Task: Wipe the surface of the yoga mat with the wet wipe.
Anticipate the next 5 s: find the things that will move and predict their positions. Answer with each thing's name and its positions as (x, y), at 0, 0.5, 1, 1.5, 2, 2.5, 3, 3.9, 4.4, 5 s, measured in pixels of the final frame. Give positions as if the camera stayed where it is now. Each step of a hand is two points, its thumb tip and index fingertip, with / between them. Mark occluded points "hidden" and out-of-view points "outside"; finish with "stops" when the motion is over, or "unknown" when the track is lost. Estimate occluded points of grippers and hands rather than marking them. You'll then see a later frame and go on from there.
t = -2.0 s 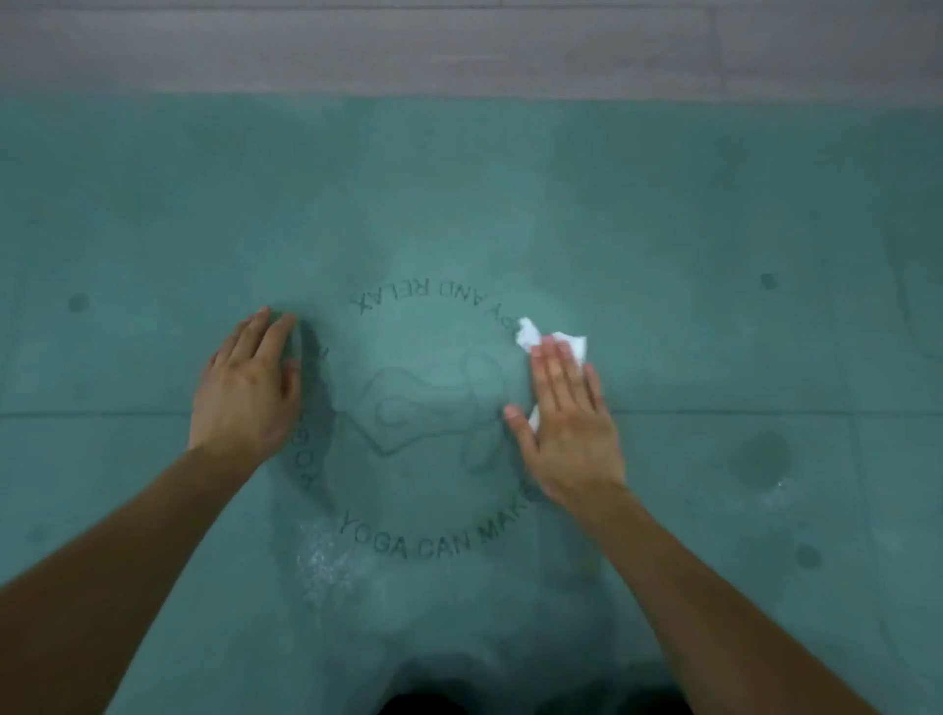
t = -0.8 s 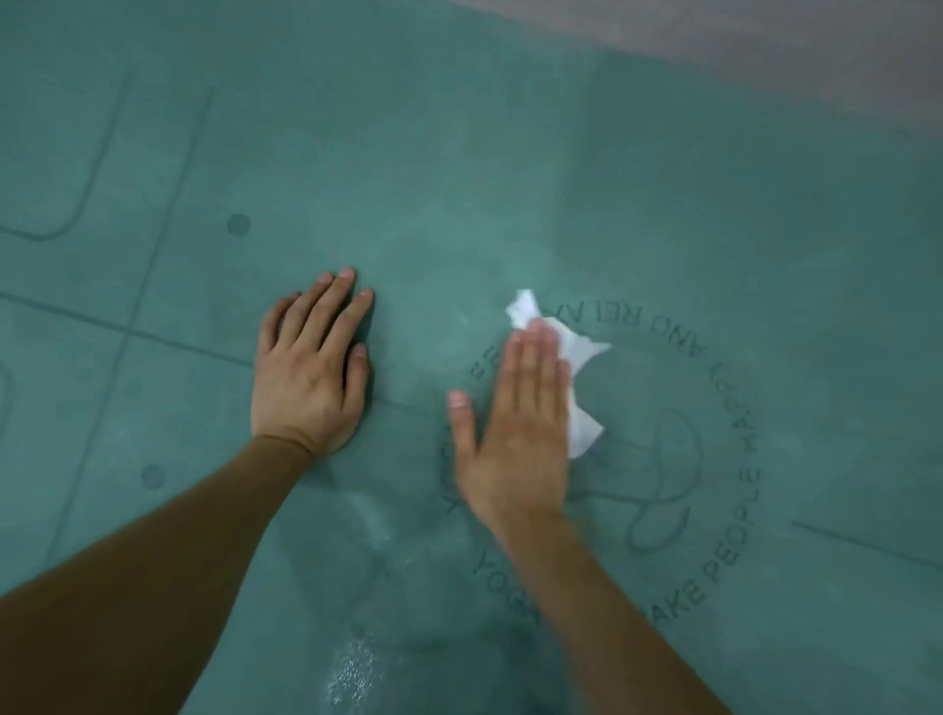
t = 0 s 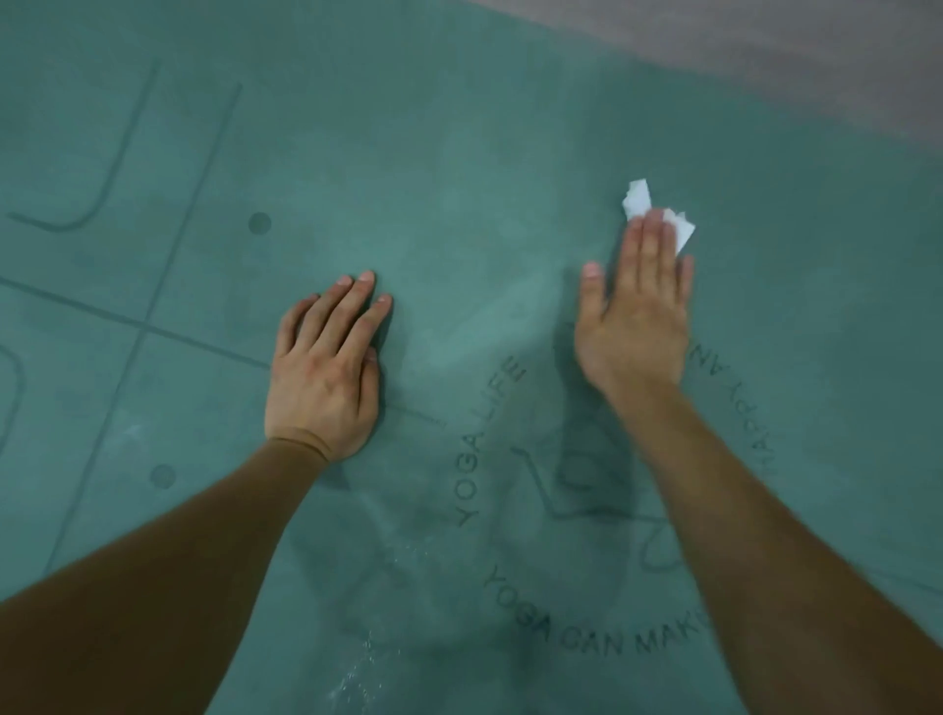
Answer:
white wet wipe: (657, 224) (611, 225) (567, 227) (520, 195) (566, 144) (771, 110) (771, 107) (836, 120) (845, 131) (762, 128)
left hand: (369, 348)/(380, 294) (371, 350)/(381, 296) (476, 174)/(488, 127) (463, 180)/(481, 128) (462, 174)/(477, 129) (461, 177)/(476, 128) stops
right hand: (591, 262)/(647, 225) (532, 279)/(595, 224) (505, 309)/(540, 236) (465, 284)/(493, 206) (530, 209)/(562, 143) (690, 151)/(750, 128) (686, 136)/(756, 123) (747, 131)/(820, 131) (751, 153)/(823, 143) (670, 176)/(731, 154)

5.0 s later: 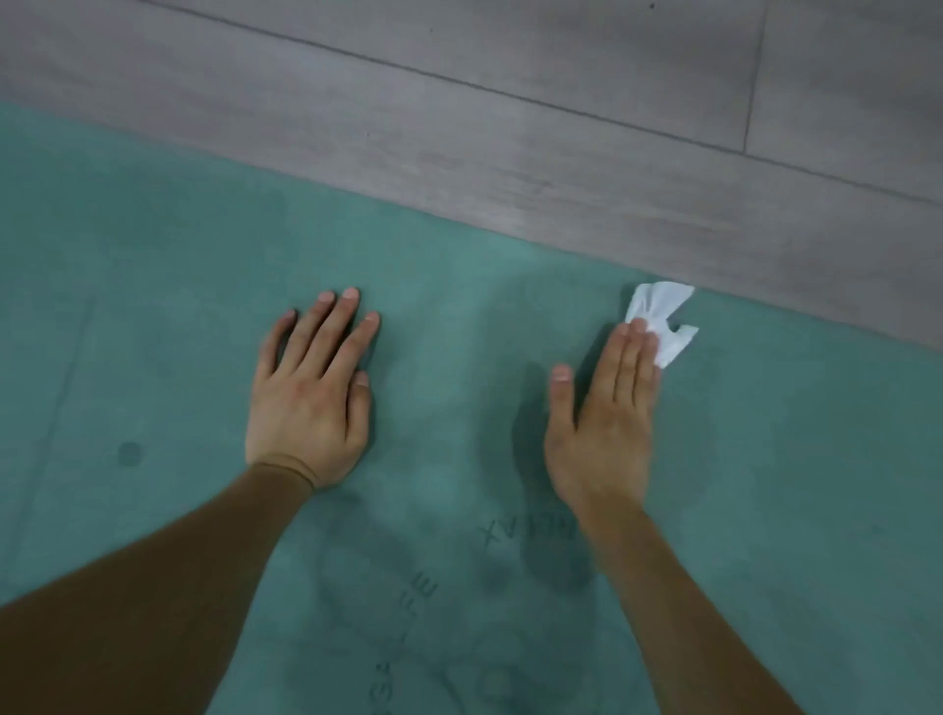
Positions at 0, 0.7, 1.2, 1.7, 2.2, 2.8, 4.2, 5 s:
white wet wipe: (657, 320) (436, 349) (449, 363) (451, 366) (348, 557) (320, 714) (331, 666) (219, 641)
left hand: (359, 370)/(366, 310) (359, 368)/(364, 307) (361, 373)/(367, 313) (365, 371)/(374, 314) (253, 585)/(261, 511) (298, 687)/(266, 692) (291, 672)/(319, 624) (220, 642)/(207, 637)
right hand: (572, 368)/(633, 331) (402, 435)/(413, 370) (445, 443)/(459, 383) (447, 444)/(457, 388) (405, 585)/(383, 539) outside (437, 677)/(433, 689) (472, 686)/(454, 655)

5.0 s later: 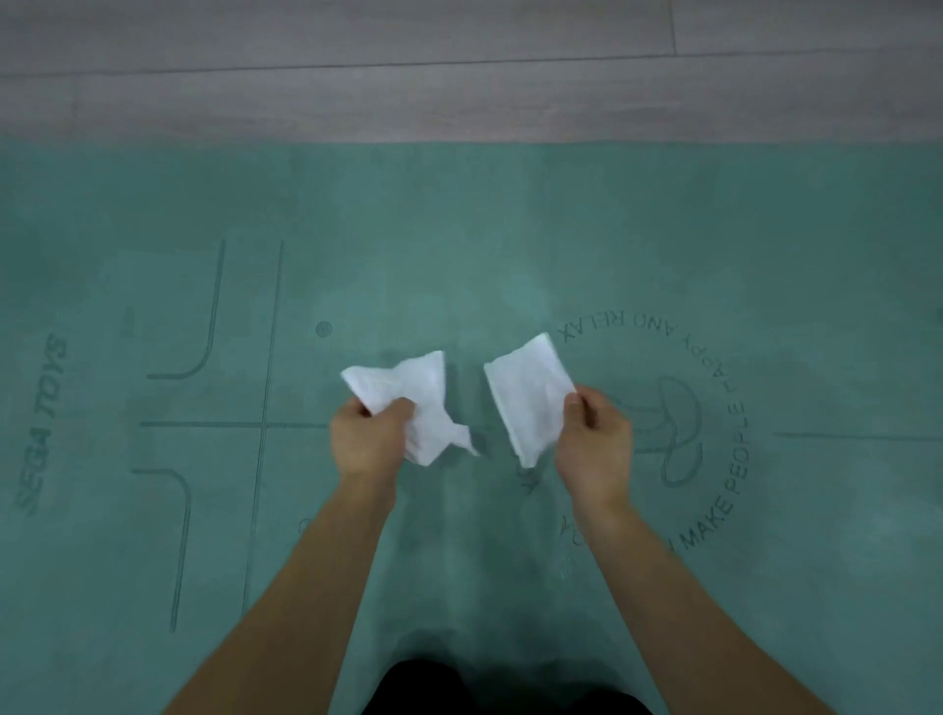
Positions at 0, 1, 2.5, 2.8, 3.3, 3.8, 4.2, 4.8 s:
white wet wipe: (413, 401) (489, 410) (543, 297) (476, 369) (527, 342) (555, 277) (488, 345) (453, 358)
left hand: (411, 410)/(404, 404) (475, 407)/(449, 388) (382, 448)/(387, 310) stops
right hand: (577, 398)/(560, 391) (530, 397)/(529, 404) (554, 304)/(574, 265) (494, 390)/(491, 342) (525, 382)/(526, 339) (551, 290)/(572, 248) (512, 365)/(507, 317) (458, 380)/(470, 331)

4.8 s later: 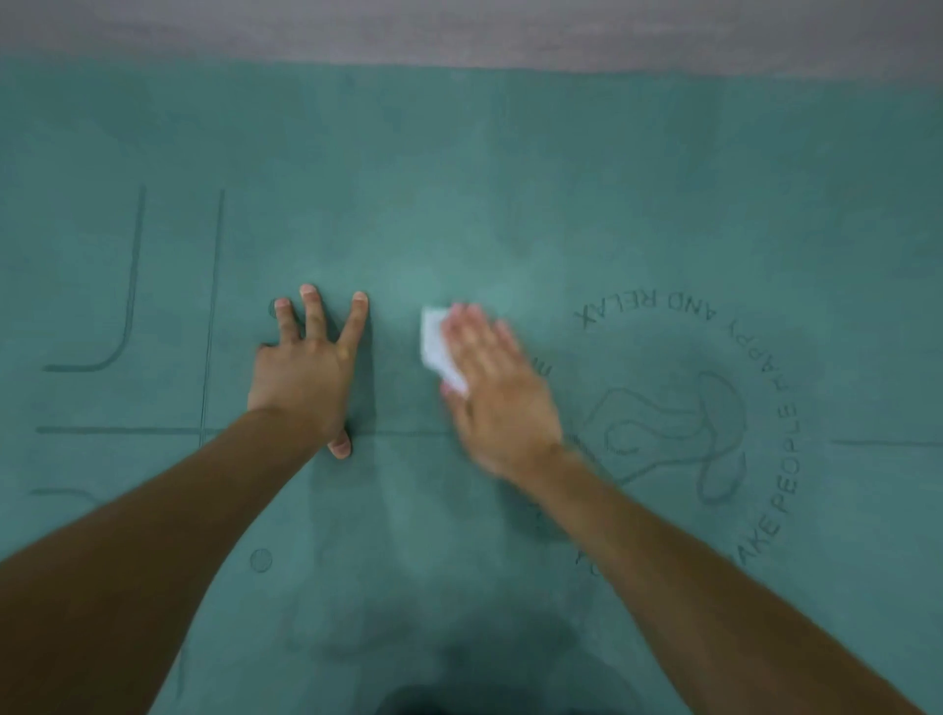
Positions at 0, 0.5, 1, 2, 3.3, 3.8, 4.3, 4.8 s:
white wet wipe: (445, 346) (428, 391) (459, 395) (432, 370) (436, 230) (404, 247) (401, 206) (433, 137)
left hand: (352, 461)/(360, 285) (353, 459)/(360, 284) (355, 461)/(366, 284) (365, 434)/(367, 281) (384, 333)/(386, 189) (366, 199)/(364, 156) (358, 200)/(361, 155) (357, 202)/(359, 159)
right hand: (451, 375)/(466, 313) (450, 419)/(451, 362) (458, 434)/(476, 372) (436, 406)/(442, 338) (432, 278)/(450, 203) (403, 294)/(419, 217) (392, 264)/(412, 189) (430, 183)/(451, 116)

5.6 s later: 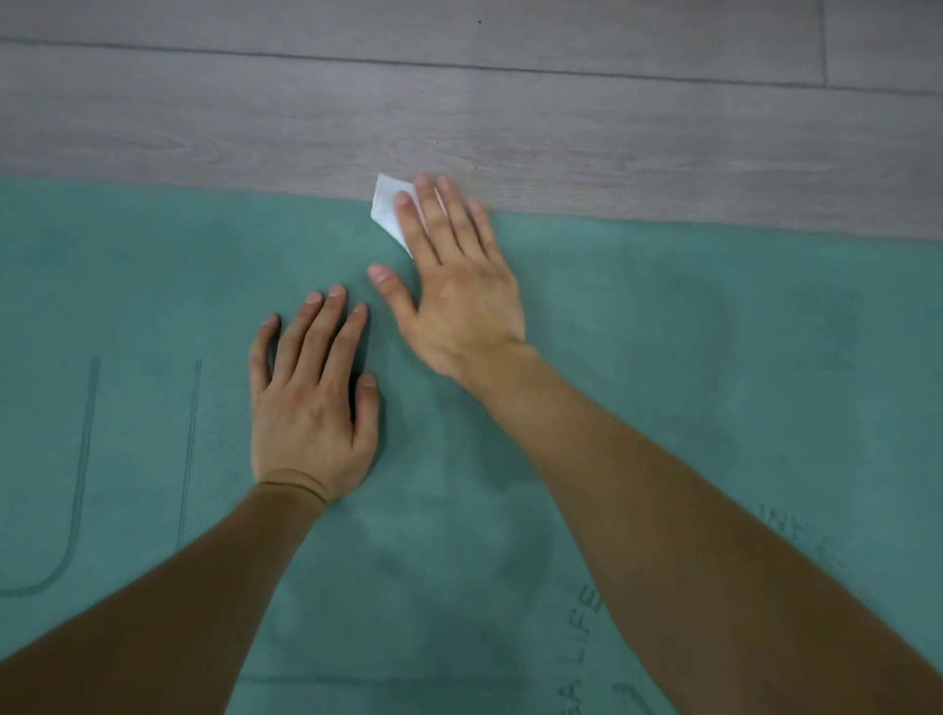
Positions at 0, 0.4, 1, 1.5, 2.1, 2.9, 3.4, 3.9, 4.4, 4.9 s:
white wet wipe: (398, 211) (407, 223) (486, 233) (580, 251) (331, 589) (292, 663) (254, 606) (289, 444) (444, 258) (273, 338)
left hand: (360, 370)/(349, 303) (360, 370)/(348, 303) (360, 370)/(347, 302) (365, 368)/(352, 301) (341, 460)/(334, 434) (252, 581)/(257, 537) (194, 468)/(191, 420) (184, 473)/(180, 414) (183, 473)/(184, 416) (182, 473)/(188, 417)
right hand: (382, 265)/(414, 193) (389, 277)/(420, 206) (488, 300)/(502, 228) (549, 312)/(595, 246) (316, 703)/(339, 590) outside/(292, 665) (284, 691)/(260, 600) (320, 521)/(307, 438) (402, 326)/(459, 250) (252, 442)/(294, 336)

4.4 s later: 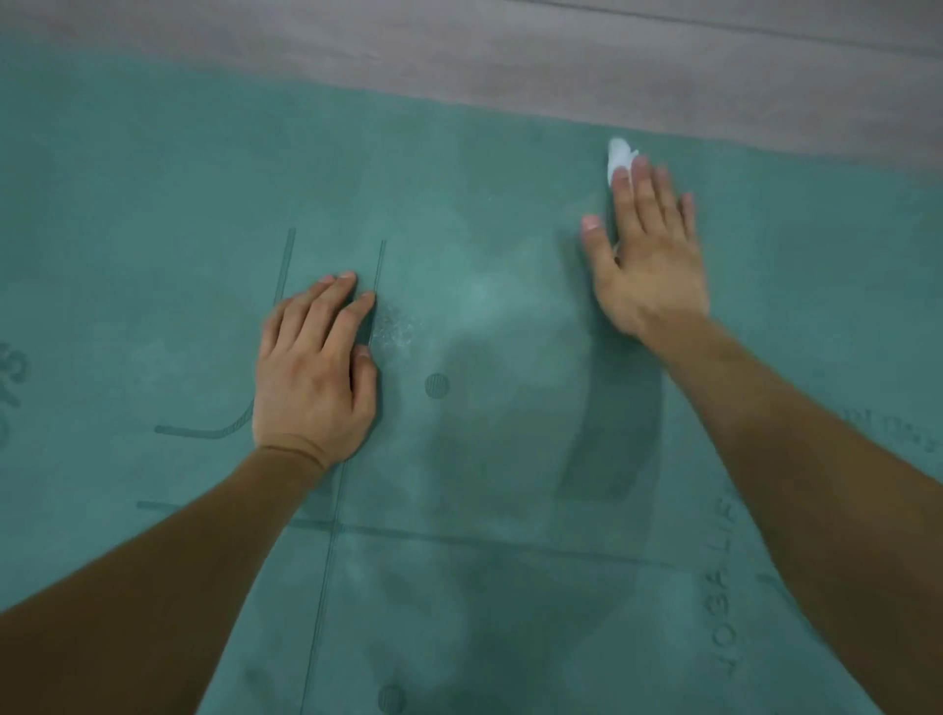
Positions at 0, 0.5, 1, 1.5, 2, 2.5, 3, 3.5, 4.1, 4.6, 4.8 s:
white wet wipe: (622, 161) (466, 217) (388, 218) (545, 105) (606, 100) (602, 104) (534, 175) (407, 245) (452, 287) (493, 423) (438, 438)
left hand: (358, 344)/(360, 295) (356, 345)/(362, 297) (364, 244)/(356, 195) (361, 247)/(356, 197) (360, 248)/(355, 197) (363, 252)/(359, 197) (361, 248)/(358, 196) (360, 247)/(359, 197) (361, 248)/(364, 203) (293, 582)/(274, 392) (292, 574)/(271, 383)
right hand: (578, 219)/(623, 163) (436, 312)/(474, 225) (397, 308)/(403, 222) (511, 176)/(556, 128) (557, 149)/(616, 127) (538, 148)/(607, 129) (481, 250)/(540, 202) (408, 329)/(425, 257) (449, 367)/(464, 300) (461, 513)/(504, 441) (363, 522)/(440, 456)

